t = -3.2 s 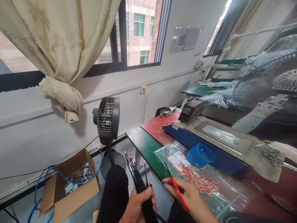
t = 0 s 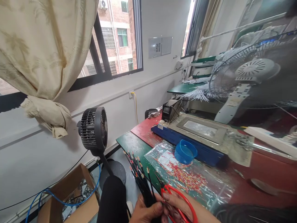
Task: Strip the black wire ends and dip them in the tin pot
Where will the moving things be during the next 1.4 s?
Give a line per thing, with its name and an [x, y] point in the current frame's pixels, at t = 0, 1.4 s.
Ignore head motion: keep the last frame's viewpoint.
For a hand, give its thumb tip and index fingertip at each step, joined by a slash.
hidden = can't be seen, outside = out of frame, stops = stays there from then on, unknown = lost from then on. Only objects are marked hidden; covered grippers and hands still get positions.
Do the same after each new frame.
left hand: [160, 203]/[163, 203] [156, 192]/[157, 193]
right hand: [160, 188]/[168, 212] [155, 199]/[166, 206]

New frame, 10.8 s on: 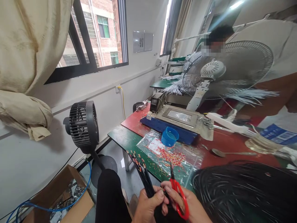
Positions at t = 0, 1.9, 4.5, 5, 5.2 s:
red-handled scissors: hidden [182, 190] [180, 129] [200, 108] [196, 110]
single black wire: [165, 193] [160, 192] [185, 149] [208, 140] [205, 139]
left hand: [162, 188]/[166, 200] [158, 189]/[158, 190] unknown

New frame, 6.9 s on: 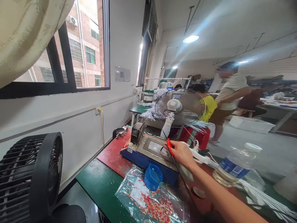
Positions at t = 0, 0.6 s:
left hand: [117, 164]/[124, 164] [120, 154]/[125, 155]

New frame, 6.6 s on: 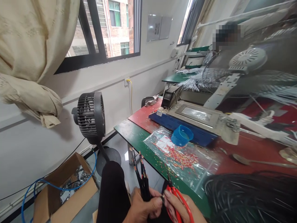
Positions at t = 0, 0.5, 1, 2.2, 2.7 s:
red-handled scissors: [175, 198] [173, 200] [173, 204] hidden [173, 202]
left hand: [161, 197]/[161, 200] [160, 197]/[163, 204] [160, 199]/[162, 206] [158, 197]/[159, 201] [160, 200]/[161, 202]
right hand: [163, 188]/[167, 208] [164, 193]/[164, 216] [165, 195]/[167, 220] unknown

